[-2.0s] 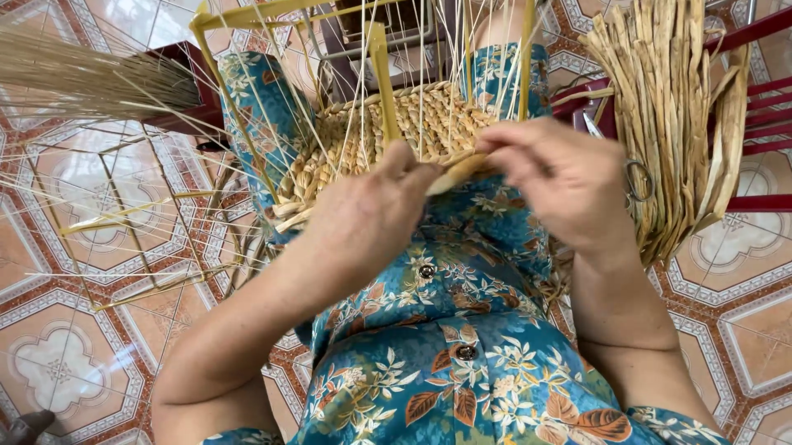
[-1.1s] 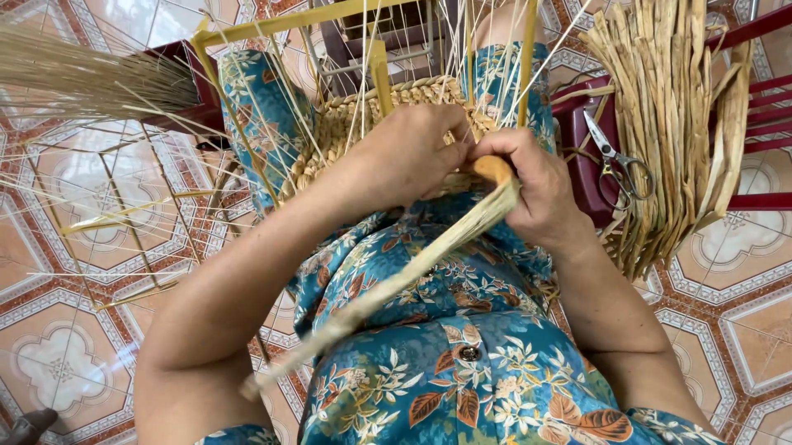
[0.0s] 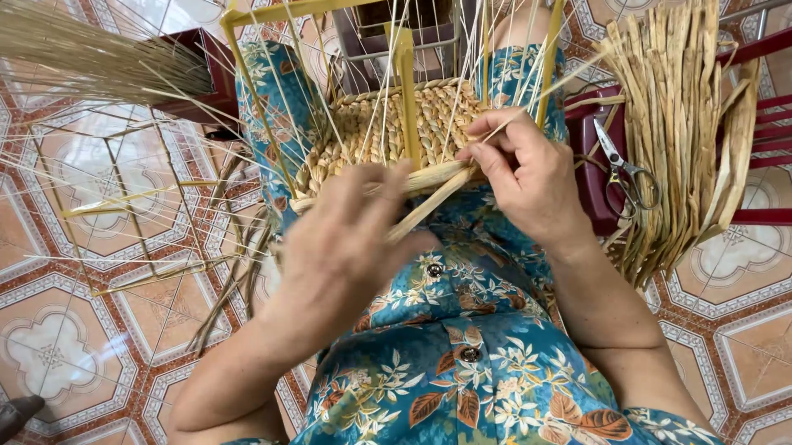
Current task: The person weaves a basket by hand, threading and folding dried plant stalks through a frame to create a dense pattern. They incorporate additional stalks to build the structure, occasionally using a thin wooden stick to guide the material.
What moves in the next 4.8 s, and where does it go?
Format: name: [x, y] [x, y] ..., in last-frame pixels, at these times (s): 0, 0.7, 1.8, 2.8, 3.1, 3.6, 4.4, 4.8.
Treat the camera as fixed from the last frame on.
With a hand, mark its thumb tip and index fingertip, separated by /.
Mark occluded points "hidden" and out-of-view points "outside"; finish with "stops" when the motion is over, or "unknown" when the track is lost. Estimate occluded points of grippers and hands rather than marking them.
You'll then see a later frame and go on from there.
woven basket with yellow frame: [396, 121] [386, 120] [395, 124] [415, 114] [421, 113] [408, 113] [397, 121] [404, 119]
dried plant stalk: [427, 208] [431, 112] [367, 185] [397, 48] [465, 91] [506, 103] [335, 179] [309, 210]
pale dried plant stalk: [421, 180] hidden [395, 197] hidden hidden [402, 192] [379, 212] [385, 207]
left hand: [390, 212]/[390, 172] [433, 173]/[429, 145] [350, 212]/[322, 168] [405, 148]/[394, 92] [403, 132]/[395, 71] [383, 141]/[380, 133] [292, 214]/[296, 217] [296, 252]/[303, 254]
right hand: [476, 143]/[478, 127] [458, 154]/[463, 139] [449, 148]/[449, 132] [436, 149]/[450, 127] [430, 157]/[429, 155] [417, 160]/[424, 151] [440, 146]/[441, 136] [441, 133]/[443, 125]

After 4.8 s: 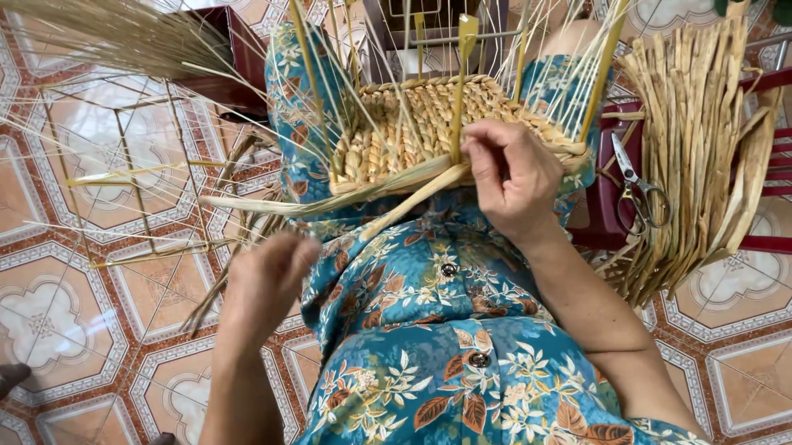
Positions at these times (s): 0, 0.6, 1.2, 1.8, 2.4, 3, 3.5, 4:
woven basket with yellow frame: [439, 117] [448, 113] [444, 115] [466, 126] [473, 115] [472, 119] [461, 118] [458, 126]
dried plant stalk: [334, 200] [411, 163] [417, 155] [413, 188] [402, 192] [400, 191] [393, 194] [386, 203]
pale dried plant stalk: [408, 204] [415, 194] [403, 210] [391, 225] stops
long dried plant stalk: hidden hidden hidden hidden hidden hidden [768, 138] [788, 77]
left hand: [315, 241]/[319, 244] [398, 179]/[396, 159] [442, 204]/[459, 189] [367, 200]/[367, 188] [352, 193]/[350, 187] [347, 191]/[344, 188] [342, 195]/[342, 195] [327, 203]/[323, 189]
right hand: [474, 135]/[478, 127] [446, 174]/[441, 153] [445, 168]/[435, 149] [612, 136]/[605, 117] [727, 187]/[728, 181] [753, 157]/[752, 160] [727, 143]/[741, 126] [774, 119]/[774, 114]

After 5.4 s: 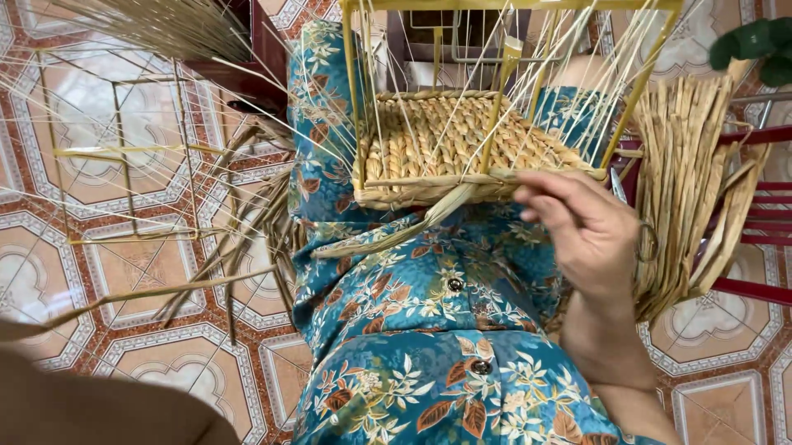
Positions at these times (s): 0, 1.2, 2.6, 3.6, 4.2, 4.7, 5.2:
woven basket with yellow frame: [460, 130] [476, 130] [485, 120] [463, 124] stops
pale dried plant stalk: [402, 232] hidden [432, 201] [318, 215] [399, 198] [399, 225] [403, 227]
long dried plant stalk: hidden [321, 230] [418, 94] [315, 235] [296, 183] [343, 183] [228, 241]
right hand: [537, 192]/[528, 172] [475, 217]/[483, 209] [469, 168]/[470, 160] [463, 173]/[465, 160] [435, 183]/[443, 172] [446, 185]/[456, 171] [422, 169]/[421, 158]

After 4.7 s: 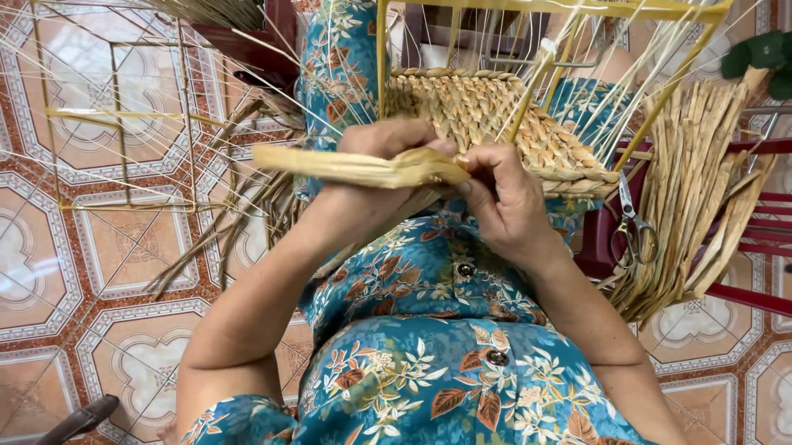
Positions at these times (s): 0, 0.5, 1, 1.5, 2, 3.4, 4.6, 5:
pale dried plant stalk: [402, 214] [406, 216] [376, 184] [342, 149] [305, 110] [341, 186] [368, 203] [367, 202]
long dried plant stalk: [353, 167] [230, 222] [412, 176] [405, 184] [403, 194] [320, 150] [323, 14] [316, 130]
left hand: [450, 173]/[441, 155] [316, 229]/[357, 198] [408, 188]/[404, 168] [371, 211]/[383, 177] [378, 158]/[401, 140] [345, 180]/[326, 157] [338, 133]/[348, 128] [341, 144]/[352, 135]
right hand: [460, 176]/[471, 162] [436, 157]/[436, 146] [436, 173]/[435, 162] [450, 182]/[450, 153] [417, 171]/[421, 157] [393, 184]/[393, 165] [398, 180]/[389, 155] [397, 179]/[387, 152]

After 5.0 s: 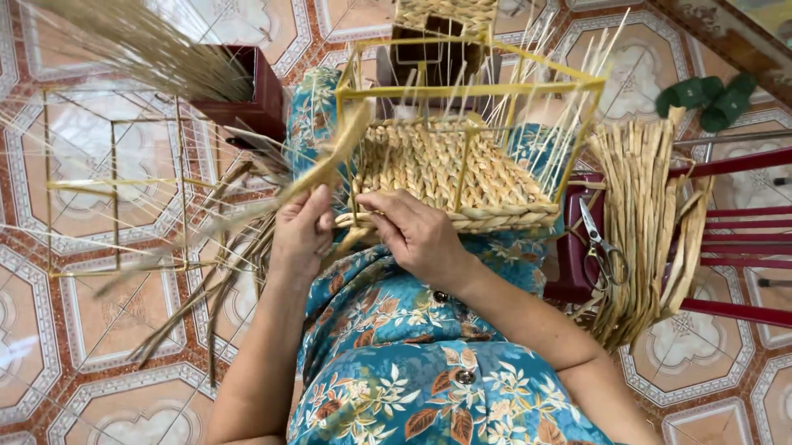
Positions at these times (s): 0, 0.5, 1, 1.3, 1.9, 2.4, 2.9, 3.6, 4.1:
woven basket with yellow frame: [445, 158] [463, 158] [469, 158] [468, 163] [463, 168] [440, 173] [463, 165] [446, 151] [430, 156]
pale dried plant stalk: [349, 241] [335, 260] [332, 263] [334, 262] [326, 266] [356, 244] [436, 219] [547, 184] [547, 173]
long dried plant stalk: [303, 183] [291, 193] [286, 174] [282, 200] [252, 244] [288, 238] [363, 132] [446, 268] [446, 271]
left hand: [326, 193]/[336, 185] [296, 221]/[297, 214] [179, 229]/[203, 221] [266, 224]/[261, 213] [161, 248]/[197, 233] [364, 281]/[339, 207] [366, 219]/[356, 207] [287, 128]/[267, 99] [316, 159]/[287, 126]
right hand: [374, 219]/[364, 196] [377, 220]/[370, 201] [378, 222]/[374, 200] [381, 219]/[384, 206] [372, 224]/[374, 211] [382, 218]/[369, 173] [368, 218]/[378, 190] [608, 202]/[607, 180] [559, 180]/[560, 162]

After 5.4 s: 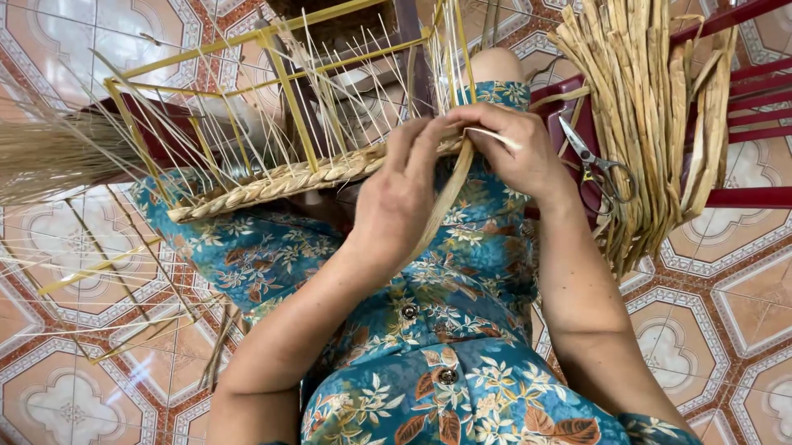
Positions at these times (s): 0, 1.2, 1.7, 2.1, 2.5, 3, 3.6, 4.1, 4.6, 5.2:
woven basket with yellow frame: [316, 136] [309, 137] [308, 132] [309, 133] [311, 130] [303, 133] [293, 133] [304, 132] [318, 125] [324, 128]
pale dried plant stalk: hidden hidden hidden hidden [425, 182] [418, 164] [390, 126] [435, 98] [482, 130] [416, 145]
long dried plant stalk: [445, 198] [337, 160] [378, 150] [384, 174] [284, 109] [249, 168] [245, 257] [269, 243] [286, 249] [276, 269]
left hand: [426, 165]/[439, 123] [440, 172]/[434, 149] [443, 104]/[433, 102] [442, 119]/[423, 90] [368, 123]/[388, 74] [399, 160]/[379, 157] [392, 137]/[388, 130] [423, 114]/[410, 100] [421, 146]/[408, 111] [391, 144]/[379, 147]
right hand: [465, 125]/[457, 114] [441, 121]/[444, 113] [463, 109]/[460, 102] [466, 106]/[470, 100] [446, 109]/[437, 104] [440, 112]/[443, 109] [425, 128]/[418, 111] [440, 106]/[440, 99] [437, 116]/[426, 114] [436, 111]/[439, 103]

